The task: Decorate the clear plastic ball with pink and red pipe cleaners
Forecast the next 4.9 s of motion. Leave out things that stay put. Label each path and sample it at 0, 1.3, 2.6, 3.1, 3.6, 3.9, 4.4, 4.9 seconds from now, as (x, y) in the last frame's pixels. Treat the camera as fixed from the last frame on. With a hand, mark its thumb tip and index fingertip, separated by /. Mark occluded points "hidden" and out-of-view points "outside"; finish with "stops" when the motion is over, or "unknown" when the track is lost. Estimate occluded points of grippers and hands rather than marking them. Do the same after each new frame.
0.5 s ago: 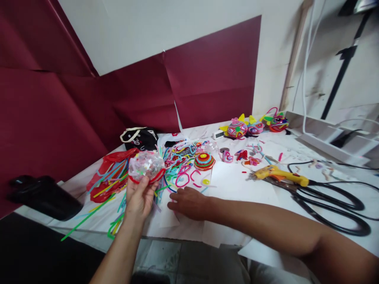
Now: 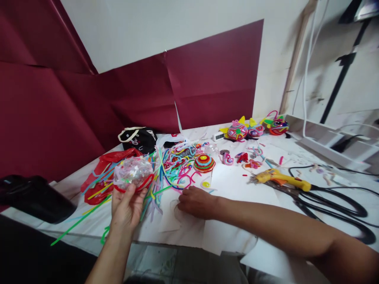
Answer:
clear plastic ball with red trim: (133, 174) (142, 168) (160, 168) (161, 167) (178, 156) (205, 150) (225, 148) (224, 154)
light pink pipe cleaner: hidden (157, 198) (174, 195) (215, 188) (225, 133) (230, 128) (257, 127) (253, 146)
left hand: (138, 183)/(129, 178) (145, 174)/(137, 171) (166, 173)/(156, 169) (166, 173)/(157, 170) (183, 163)/(173, 158) (210, 156)/(198, 149) (234, 157)/(219, 145) (232, 165)/(219, 154)
right hand: (184, 208)/(185, 209) (168, 204)/(166, 204) (192, 222)/(191, 230) (256, 202)/(254, 202) (253, 166)/(251, 167) (256, 155)/(253, 154) (253, 150)/(256, 148) (242, 159)/(249, 157)

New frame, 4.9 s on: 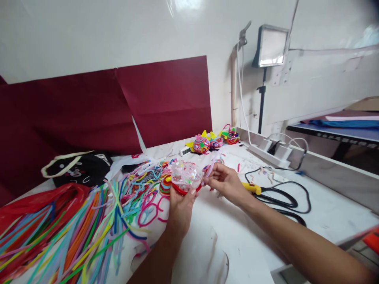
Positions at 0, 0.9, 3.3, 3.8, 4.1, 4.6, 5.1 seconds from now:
clear plastic ball with red trim: (187, 177) (189, 179) (178, 176) (182, 177) (183, 177) (190, 178) (192, 180)
light pink pipe cleaner: (211, 166) (231, 153) (208, 174) (209, 173) (216, 168) (219, 164) (217, 167)
left hand: (195, 189)/(182, 177) (196, 188)/(183, 173) (190, 186)/(174, 172) (196, 188)/(175, 173) (197, 188)/(177, 172) (201, 190)/(183, 174) (201, 190)/(185, 175)
right hand: (202, 183)/(210, 178) (199, 193)/(205, 190) (196, 216)/(195, 209) (197, 180)/(203, 187) (208, 175)/(211, 182) (211, 174)/(212, 181) (211, 176)/(211, 183)

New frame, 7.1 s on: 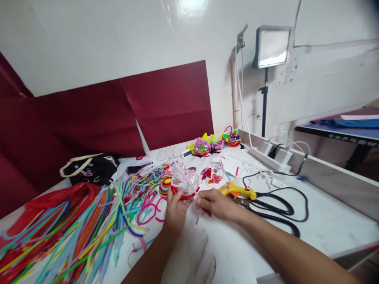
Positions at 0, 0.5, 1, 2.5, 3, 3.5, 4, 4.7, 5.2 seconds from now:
clear plastic ball with red trim: (185, 183) (185, 183) (191, 190) (188, 220) stops
light pink pipe cleaner: (193, 190) (190, 191) (207, 154) (182, 181) (190, 172) (186, 172) (185, 175) (154, 242) (122, 281)
left hand: (182, 190)/(175, 181) (183, 191)/(176, 181) (185, 191)/(182, 187) (151, 226)/(152, 222) (112, 232)/(104, 238) (110, 229)/(108, 231) (110, 253)/(101, 269) (120, 266)/outside (120, 277)/outside
right hand: (194, 203)/(200, 211) (195, 204)/(202, 214) (204, 178)/(207, 188) (191, 213)/(203, 223) (194, 203)/(202, 213) (195, 205)/(204, 215) (194, 209)/(203, 219) (168, 270)/(173, 281) outside

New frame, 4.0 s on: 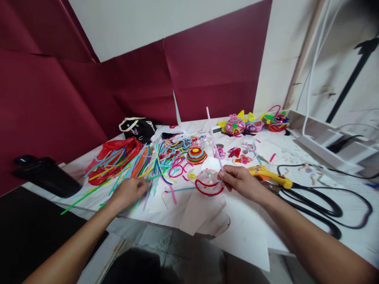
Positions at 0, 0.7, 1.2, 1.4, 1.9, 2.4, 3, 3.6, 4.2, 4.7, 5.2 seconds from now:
light pink pipe cleaner: (214, 143) (183, 186) (161, 201) (160, 200) (161, 178) (200, 194) (215, 181) (214, 180) (176, 160) stops
bunch of long multicolored pipe cleaners: (141, 167) (141, 167) (141, 167) (141, 167) (141, 167) (141, 167) (141, 167) (141, 167) (136, 173) (141, 170) (144, 171)
left hand: (150, 185)/(145, 192) (157, 194)/(151, 204) (157, 200)/(155, 204) (158, 200)/(156, 204) (151, 198)/(151, 199) (182, 184)/(189, 179) (192, 172)/(197, 170) (181, 179)/(184, 166) (129, 192)/(116, 185) (146, 195)/(149, 183) (148, 196)/(155, 184)
right hand: (218, 174)/(224, 184) (189, 208)/(193, 215) (166, 218)/(169, 226) (165, 219)/(167, 227) (169, 199)/(169, 205) (203, 206)/(207, 214) (214, 186)/(219, 195) (211, 189)/(218, 198) (176, 176)/(176, 176) (183, 206)/(179, 205) (177, 216)/(175, 218)

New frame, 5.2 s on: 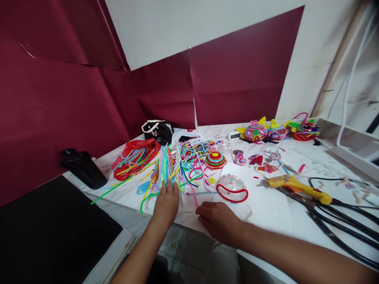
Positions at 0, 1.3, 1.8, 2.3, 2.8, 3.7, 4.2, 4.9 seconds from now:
left hand: (170, 194)/(176, 183) (169, 177)/(162, 177) (160, 178)/(155, 167) (161, 181)/(152, 171) (165, 186)/(162, 176) (168, 178)/(162, 169) (157, 179)/(157, 173) (160, 178)/(159, 176)
right hand: (202, 217)/(198, 219) (203, 217)/(199, 218) (203, 216)/(201, 219) (200, 217)/(196, 218) (172, 196)/(164, 189) (171, 198)/(169, 190) (172, 198)/(171, 193) (173, 198)/(171, 194)

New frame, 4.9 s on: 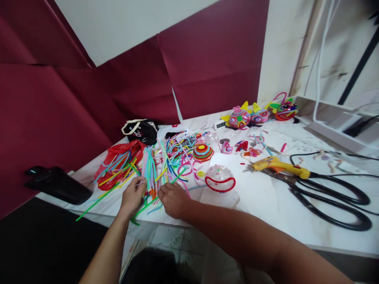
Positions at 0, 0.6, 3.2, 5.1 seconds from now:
left hand: (146, 182)/(146, 180) (149, 182)/(145, 179) (142, 189)/(141, 182) unknown

